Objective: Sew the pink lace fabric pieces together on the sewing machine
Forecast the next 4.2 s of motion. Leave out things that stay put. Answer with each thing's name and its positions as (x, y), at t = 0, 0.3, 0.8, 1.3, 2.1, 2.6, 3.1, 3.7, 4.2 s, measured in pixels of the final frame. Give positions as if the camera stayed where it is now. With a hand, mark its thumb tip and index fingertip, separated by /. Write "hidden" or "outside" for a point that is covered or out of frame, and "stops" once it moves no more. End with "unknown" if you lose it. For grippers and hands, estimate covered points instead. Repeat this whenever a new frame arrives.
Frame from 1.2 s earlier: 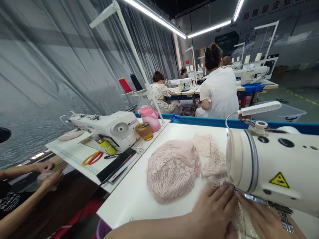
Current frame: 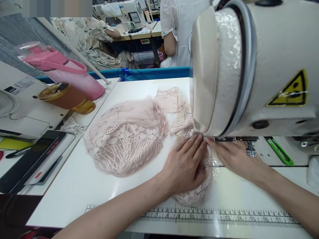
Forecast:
pink lace fabric piece: (195, 170) (195, 169) (196, 170) (196, 173) (191, 154) (195, 148) (192, 151) (190, 148) (193, 151)
left hand: (201, 166)/(206, 143) (201, 166)/(206, 142) (202, 165)/(206, 142) (206, 168)/(208, 144) (187, 186)/(184, 183) (193, 170)/(196, 171) (196, 178)/(197, 174) (193, 178)/(195, 182) (202, 171)/(203, 173)
right hand: (224, 151)/(208, 141) (222, 150)/(208, 139) (224, 150)/(209, 140) (224, 157)/(208, 154) (213, 173)/(210, 172) (219, 174)/(214, 178) (216, 177)/(213, 179) (215, 181)/(216, 183) (217, 179)/(211, 171)

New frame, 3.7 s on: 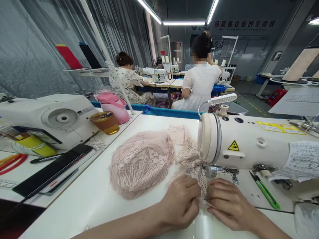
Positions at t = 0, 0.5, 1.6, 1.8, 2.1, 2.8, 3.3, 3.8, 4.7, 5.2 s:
pink lace fabric piece: (193, 175) (194, 180) (193, 175) (193, 174) (195, 173) (193, 174) (192, 170) stops
left hand: (195, 201)/(196, 205) (201, 200)/(202, 203) (199, 198)/(202, 189) (200, 197)/(204, 188) (203, 200)/(207, 183) (200, 197)/(205, 187) (194, 192)/(202, 182) (196, 192)/(202, 178) (202, 194)/(206, 177) (201, 193)/(205, 181)
right hand: (212, 210)/(213, 213) (214, 212)/(209, 202) (214, 198)/(207, 195) (214, 197)/(207, 194) (215, 194)/(209, 191) (213, 193)/(206, 190) (209, 194)/(201, 190) (212, 190)/(202, 186) (215, 184)/(208, 174) (220, 184)/(207, 178)

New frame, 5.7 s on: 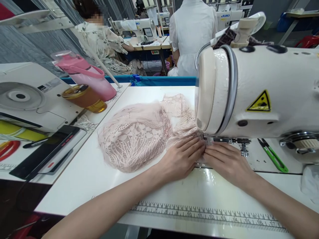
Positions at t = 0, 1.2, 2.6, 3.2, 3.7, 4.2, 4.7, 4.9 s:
left hand: (197, 159)/(205, 148) (201, 160)/(205, 147) (195, 157)/(203, 154) (197, 156)/(201, 154) (198, 159)/(201, 154) (200, 157)/(203, 153) (200, 158)/(206, 147) (198, 159)/(205, 146)
right hand: (211, 157)/(202, 157) (219, 153)/(208, 150) (211, 153)/(204, 150) (206, 156)/(201, 159) (206, 157)/(201, 158) (206, 158)/(204, 154) (211, 155)/(203, 157) (211, 156)/(202, 158)

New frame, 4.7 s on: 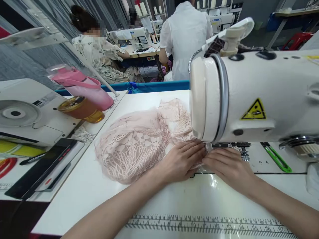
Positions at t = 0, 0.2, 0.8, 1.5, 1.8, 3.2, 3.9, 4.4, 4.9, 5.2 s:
pink lace fabric piece: (186, 138) (185, 137) (185, 138) (186, 139) (186, 138) (185, 134) (184, 133) (186, 134) (186, 132) (182, 129)
left hand: (201, 164)/(207, 152) (199, 165)/(206, 151) (199, 164)/(206, 152) (201, 162)/(205, 148) (200, 161)/(206, 149) (197, 160)/(202, 151) (201, 164)/(203, 150) (203, 164)/(203, 148) (203, 163)/(200, 144) (202, 164)/(200, 144)
right hand: (212, 160)/(204, 162) (212, 161)/(203, 163) (211, 162)/(203, 164) (216, 158)/(205, 161) (221, 156)/(209, 160) (208, 162)/(205, 152) (212, 159)/(208, 149) (214, 158)/(208, 149) (209, 159)/(207, 147) (213, 157)/(209, 150)

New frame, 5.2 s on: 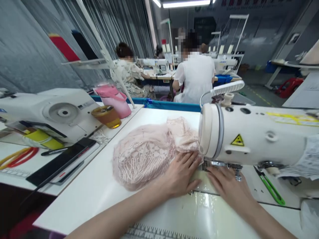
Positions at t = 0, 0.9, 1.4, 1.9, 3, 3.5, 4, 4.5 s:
pink lace fabric piece: (143, 158) (143, 158) (138, 159) (165, 174) (194, 219) (190, 212) (190, 201) (186, 187)
left hand: (202, 180)/(201, 161) (153, 161)/(156, 151) (141, 159)/(148, 157) (163, 182)/(170, 169) (199, 184)/(196, 178) (198, 173)/(198, 170) (201, 185)/(207, 174) (200, 174)/(205, 167)
right hand: (212, 174)/(209, 168) (215, 176)/(212, 169) (214, 176)/(211, 169) (217, 177)/(210, 170) (212, 188)/(206, 185) (210, 190)/(208, 187) (215, 183)/(210, 180) (212, 184)/(206, 177)

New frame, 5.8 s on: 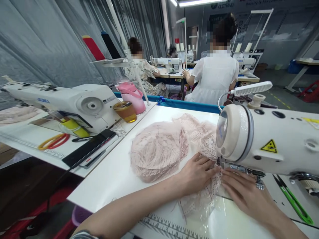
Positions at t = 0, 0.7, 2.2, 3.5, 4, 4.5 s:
pink lace fabric piece: (202, 187) (200, 172) (203, 161) (200, 157) (200, 154) (203, 155)
left hand: (215, 178)/(220, 169) (198, 213)/(199, 212) (217, 182)/(221, 173) (211, 179)/(218, 168) (213, 180)/(216, 168) (216, 180)/(218, 168)
right hand: (228, 187)/(220, 179) (231, 187)/(218, 180) (227, 184)/(218, 183) (228, 182)/(217, 178) (233, 181)/(219, 176) (231, 181)/(221, 168)

